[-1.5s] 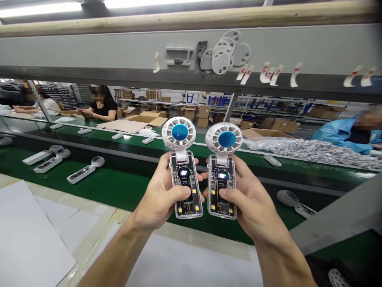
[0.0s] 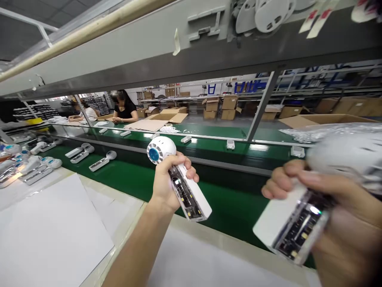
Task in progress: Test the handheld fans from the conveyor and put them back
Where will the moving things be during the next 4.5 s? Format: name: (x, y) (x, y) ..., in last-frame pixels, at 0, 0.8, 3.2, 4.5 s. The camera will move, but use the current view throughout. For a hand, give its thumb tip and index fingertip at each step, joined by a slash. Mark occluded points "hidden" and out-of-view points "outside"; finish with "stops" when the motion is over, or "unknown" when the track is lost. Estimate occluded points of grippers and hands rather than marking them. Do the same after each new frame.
white handheld fan: (178, 177) (185, 169) (122, 174) (122, 174)
white handheld fan: (316, 199) (249, 188) (154, 182) (154, 182)
white handheld fan: (324, 206) (324, 206) (198, 163) (212, 157)
white handheld fan: hidden outside (271, 182) (261, 158)
left hand: (186, 156)/(181, 161) (203, 164)/(192, 164) (201, 161)/(205, 152) (224, 177)/(205, 141)
right hand: (280, 164)/(283, 175) (230, 179)/(234, 172) (258, 166)/(257, 168) (256, 178)/(262, 141)

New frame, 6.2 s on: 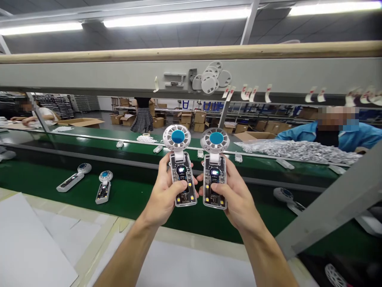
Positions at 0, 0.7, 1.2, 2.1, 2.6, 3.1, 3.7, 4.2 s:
white handheld fan: (181, 166) (163, 175) (106, 192) (185, 188) (172, 186) (156, 189) stops
white handheld fan: (215, 168) hidden hidden (225, 190) (220, 199) (202, 197) stops
white handheld fan: (289, 200) (289, 200) (289, 200) (289, 200) (289, 200) (197, 186) (188, 178) (180, 162)
white handheld fan: hidden hidden (257, 199) (257, 199) (257, 199) (248, 191) (232, 176) (237, 169)
left hand: (190, 179)/(176, 154) (183, 172)/(170, 170) (147, 169)/(141, 173) (173, 180)/(169, 181) (162, 185)/(156, 184) (185, 192)/(176, 193) (179, 184)/(177, 183) (187, 174)/(177, 157)

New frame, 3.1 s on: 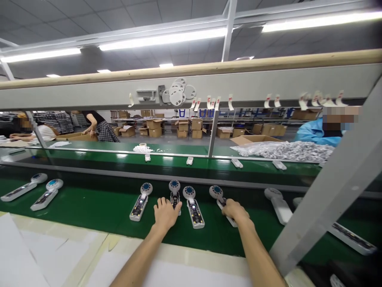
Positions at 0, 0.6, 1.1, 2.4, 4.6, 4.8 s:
white handheld fan: (174, 194) (158, 186) (152, 171) (149, 176) (130, 190) (137, 205)
white handheld fan: (224, 195) (203, 182) (179, 174) (178, 178) (239, 179) (218, 199)
left hand: (179, 201)/(171, 203) (171, 193)/(169, 193) (169, 182)/(161, 165) (170, 194)/(162, 166) (154, 179)/(147, 180) (166, 192)/(163, 194)

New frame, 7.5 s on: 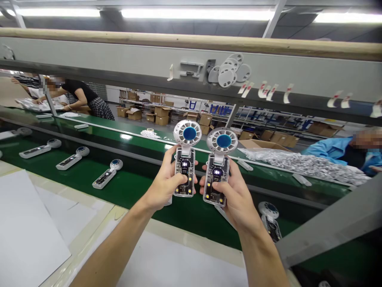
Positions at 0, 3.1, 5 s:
white handheld fan: hidden (180, 190) (70, 159)
white handheld fan: (218, 167) (221, 208) (115, 181)
left hand: (192, 175)/(182, 145) (184, 187)/(178, 183) unknown
right hand: (210, 180)/(216, 156) (210, 189)/(215, 182) unknown

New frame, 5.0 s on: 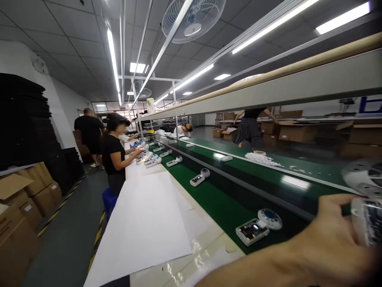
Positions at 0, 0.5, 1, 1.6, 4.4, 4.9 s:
white handheld fan: hidden hidden outside hidden (275, 245) (262, 225)

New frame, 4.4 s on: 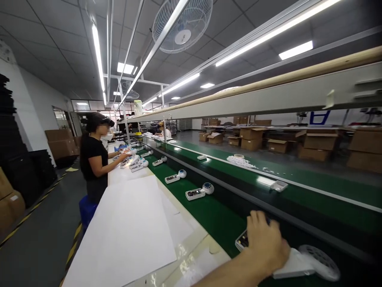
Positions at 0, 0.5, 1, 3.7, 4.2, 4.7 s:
white handheld fan: (248, 238) (237, 220) (237, 220) hidden hidden hidden
white handheld fan: (310, 265) (329, 255) (365, 235) (311, 229) (291, 210) (272, 192)

